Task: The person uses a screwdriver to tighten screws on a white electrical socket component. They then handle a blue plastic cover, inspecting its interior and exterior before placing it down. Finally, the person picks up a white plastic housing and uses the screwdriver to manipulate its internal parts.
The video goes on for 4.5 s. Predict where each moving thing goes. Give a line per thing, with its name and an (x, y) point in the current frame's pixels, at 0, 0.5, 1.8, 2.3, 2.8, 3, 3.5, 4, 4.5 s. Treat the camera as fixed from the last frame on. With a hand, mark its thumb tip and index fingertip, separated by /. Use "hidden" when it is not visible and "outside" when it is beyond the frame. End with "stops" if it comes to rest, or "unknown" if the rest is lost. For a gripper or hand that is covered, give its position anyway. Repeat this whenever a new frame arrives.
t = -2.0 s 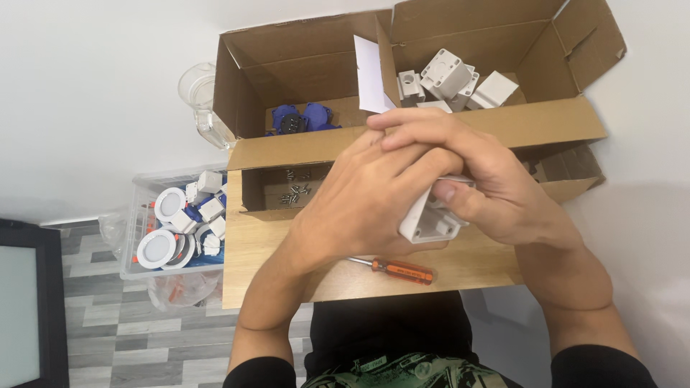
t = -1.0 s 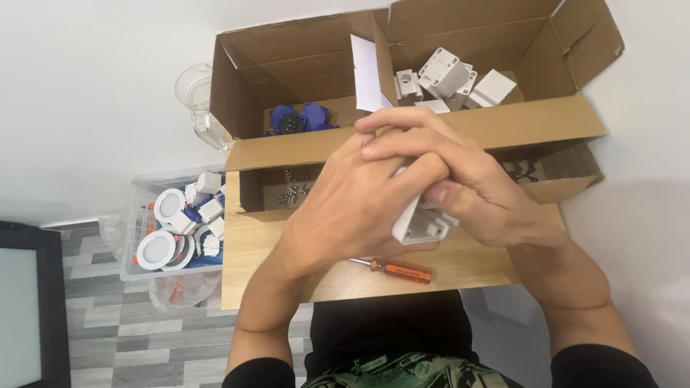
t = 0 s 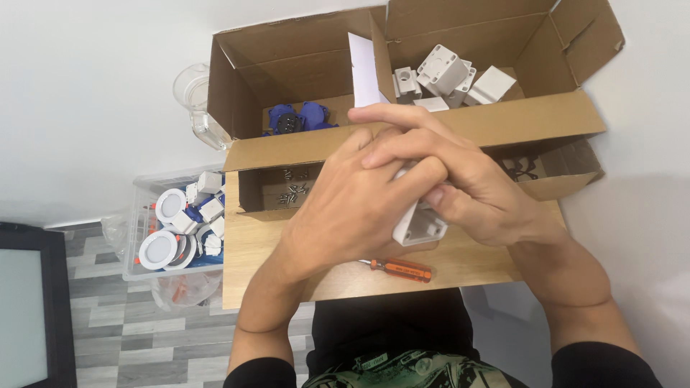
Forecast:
white plastic socket housing: (419, 217) (419, 218) (410, 200) (392, 207) (389, 201) (395, 206) (319, 259) (328, 285) (338, 281)
orange screwdriver handle: (403, 269) (403, 269) (403, 269) (403, 269) (403, 269) (403, 269) (405, 291) (428, 282) (409, 335)
metal screwdriver shaft: (364, 261) (364, 261) (364, 261) (364, 261) (364, 261) (364, 261) (351, 293) (362, 265) (451, 294)
left hand: (428, 206)/(418, 187) (427, 219)/(419, 187) (447, 252)/(426, 164) (439, 242)/(402, 166) (431, 234)/(399, 157) (434, 233)/(404, 167) (348, 276)/(314, 239) (353, 306)/(319, 265) (373, 297)/(326, 267)
right hand: (428, 191)/(369, 163) (431, 191)/(369, 160) (530, 153)/(462, 140) (484, 190)/(489, 186) (471, 189)/(463, 176) (520, 185)/(503, 185) (390, 301)/(378, 273) (411, 284)/(402, 270) (442, 314)/(440, 312)

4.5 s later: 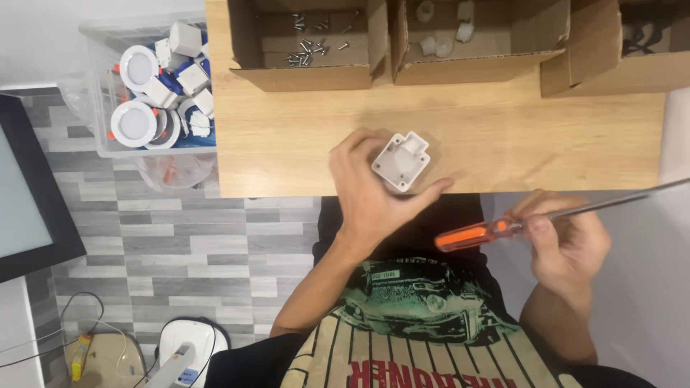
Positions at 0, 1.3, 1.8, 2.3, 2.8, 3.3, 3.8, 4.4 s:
white plastic socket housing: (401, 162) (435, 158) (438, 159) (441, 167) stops
orange screwdriver handle: (474, 234) (365, 132) stops
metal screwdriver shaft: (606, 203) (633, 215) (596, 171) (540, 130) (519, 126) (510, 126) (509, 130) (511, 137)
left hand: (450, 187)/(388, 142) (374, 136)/(387, 117) (461, 190)/(443, 116) (459, 196)/(441, 118) (453, 193)/(439, 122) stops
right hand: (533, 219)/(526, 216) (586, 220)/(568, 210) (530, 189)/(525, 179) (486, 167)/(479, 158) (483, 160)/(477, 160) (481, 163)/(478, 160) stops

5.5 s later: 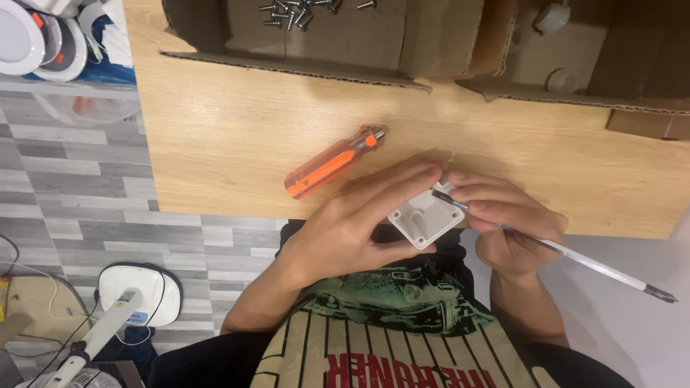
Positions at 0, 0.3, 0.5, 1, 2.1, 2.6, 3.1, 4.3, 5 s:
metal screwdriver shaft: (554, 247) (553, 247) (537, 259) (539, 263) (528, 267) (530, 264) (518, 292) (484, 314) (488, 313)
right hand: (478, 219)/(470, 208) (471, 217)/(467, 210) (448, 214)/(446, 214) (458, 226)/(460, 219) (451, 228)/(454, 213) (457, 226)/(456, 215) (429, 261)/(439, 246) (412, 254)/(423, 240) (424, 259)/(413, 225)

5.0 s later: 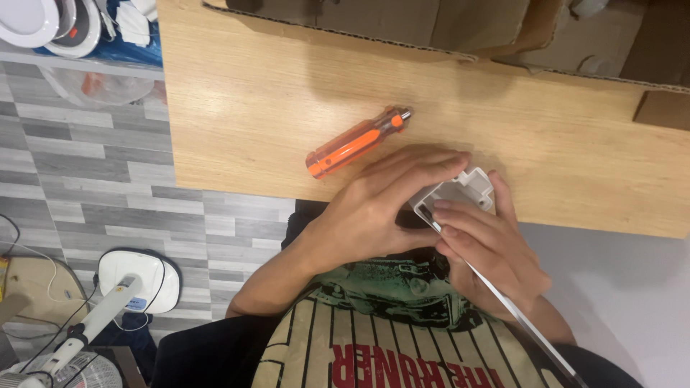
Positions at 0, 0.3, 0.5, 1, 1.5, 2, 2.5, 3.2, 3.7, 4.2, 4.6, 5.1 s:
metal screwdriver shaft: (505, 301) (504, 303) (504, 299) (516, 299) (521, 294) (523, 301) (525, 298) (540, 288) (553, 283) stops
right hand: (439, 247)/(430, 211) (435, 243)/(440, 228) (432, 238)/(441, 224) (429, 233)/(439, 232) (436, 243)/(441, 220) (440, 250)/(447, 225) (453, 264)/(441, 225) (454, 260)/(444, 231) (484, 258)/(448, 235) (490, 257)/(454, 235) (493, 261)/(452, 230) (483, 248)/(462, 235)

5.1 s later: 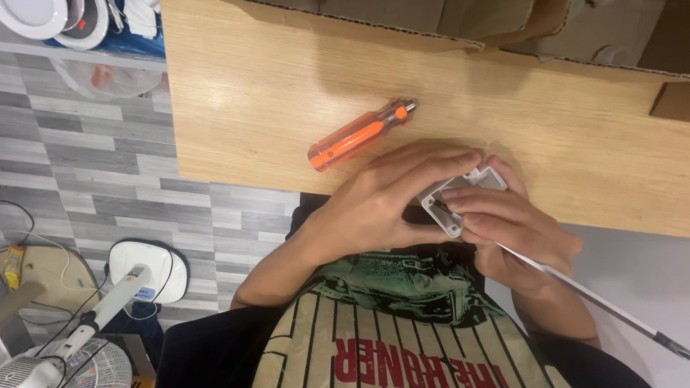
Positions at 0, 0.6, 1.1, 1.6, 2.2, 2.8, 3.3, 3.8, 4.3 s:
metal screwdriver shaft: (562, 279) (553, 281) (549, 283) (553, 281) (552, 276) (550, 277) (550, 282) (542, 286) (538, 282)
right hand: (487, 244)/(466, 230) (463, 228)/(464, 226) (461, 237)/(464, 224) (467, 237)/(464, 226) (471, 237)/(457, 227) (465, 235)/(455, 226) (467, 241)/(459, 230) (472, 246)/(460, 224) (453, 223)/(434, 208)

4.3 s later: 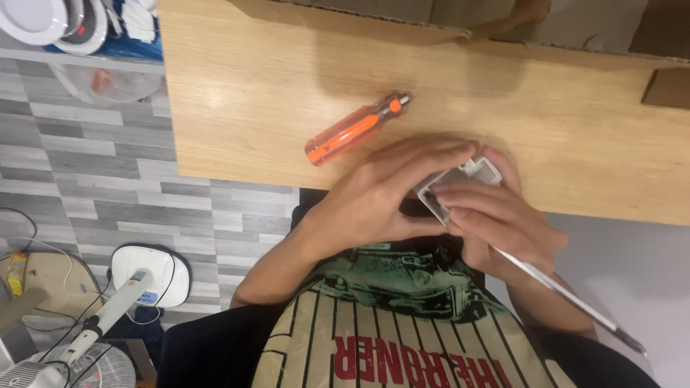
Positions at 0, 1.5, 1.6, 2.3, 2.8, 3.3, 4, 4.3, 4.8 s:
white plastic socket housing: (457, 186) (461, 187) (462, 186) (460, 186) (460, 185) (463, 186) (454, 209) stops
metal screwdriver shaft: (538, 275) (530, 276) (531, 274) (523, 273) (610, 239) (615, 263) (566, 284) (567, 281) (576, 283)
left hand: (462, 233)/(468, 153) (468, 227)/(470, 155) (470, 226)/(473, 153) (468, 222)/(470, 153) (476, 235)/(461, 147) (464, 221)/(463, 146) (474, 246)/(477, 173) (477, 233)/(480, 174) (475, 228)/(477, 173)
right hand: (452, 219)/(432, 204) (443, 221)/(443, 204) (447, 212)/(423, 208) (452, 209)/(434, 195) (547, 223)/(539, 204) (551, 235)/(544, 218) (492, 232)/(504, 230) (493, 224)/(498, 227) (494, 226)/(497, 224)

